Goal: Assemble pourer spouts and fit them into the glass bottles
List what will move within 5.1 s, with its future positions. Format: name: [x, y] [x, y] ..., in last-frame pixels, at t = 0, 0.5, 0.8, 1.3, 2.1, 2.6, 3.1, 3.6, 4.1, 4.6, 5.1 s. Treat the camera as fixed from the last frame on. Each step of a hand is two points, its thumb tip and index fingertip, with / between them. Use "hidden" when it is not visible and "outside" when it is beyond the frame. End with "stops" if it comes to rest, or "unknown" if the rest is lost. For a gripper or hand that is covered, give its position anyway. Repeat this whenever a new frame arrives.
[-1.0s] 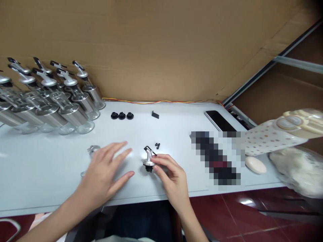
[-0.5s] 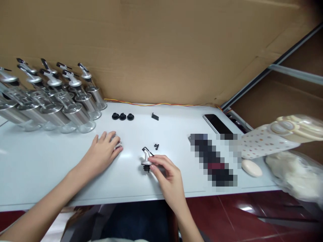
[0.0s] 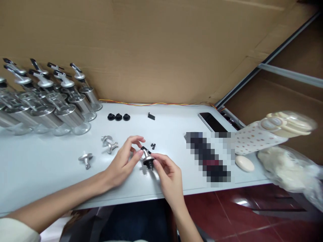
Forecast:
silver pourer spout with black lever and stopper: [148, 159] [147, 156] [144, 157] [147, 154] [153, 158] [155, 155] [166, 156] [126, 144] [131, 144] [132, 146] [130, 150]
glass bottle with steel sleeve: [73, 118] [73, 118] [73, 118] [73, 118] [73, 118] [71, 119] [131, 165] [132, 165] [133, 165] [137, 161] [133, 165]
left hand: [140, 148]/[143, 140] [141, 149]/[143, 150] [141, 148]/[142, 150] [147, 158]/[147, 142] [110, 132]/[115, 123] [62, 105]/[55, 92] [129, 158]/[128, 143] [135, 159]/[122, 135] [136, 166]/[120, 143] [144, 172]/[122, 149] [146, 178]/[122, 130]
right hand: [154, 160]/[150, 157] [156, 158]/[154, 153] [147, 165]/[149, 157] [152, 161]/[150, 149] [152, 163]/[156, 157] [153, 162]/[155, 155] [166, 163]/[169, 158] [134, 154]/[122, 149] [141, 152]/[123, 152] [147, 152]/[132, 149] [130, 158]/[139, 148]

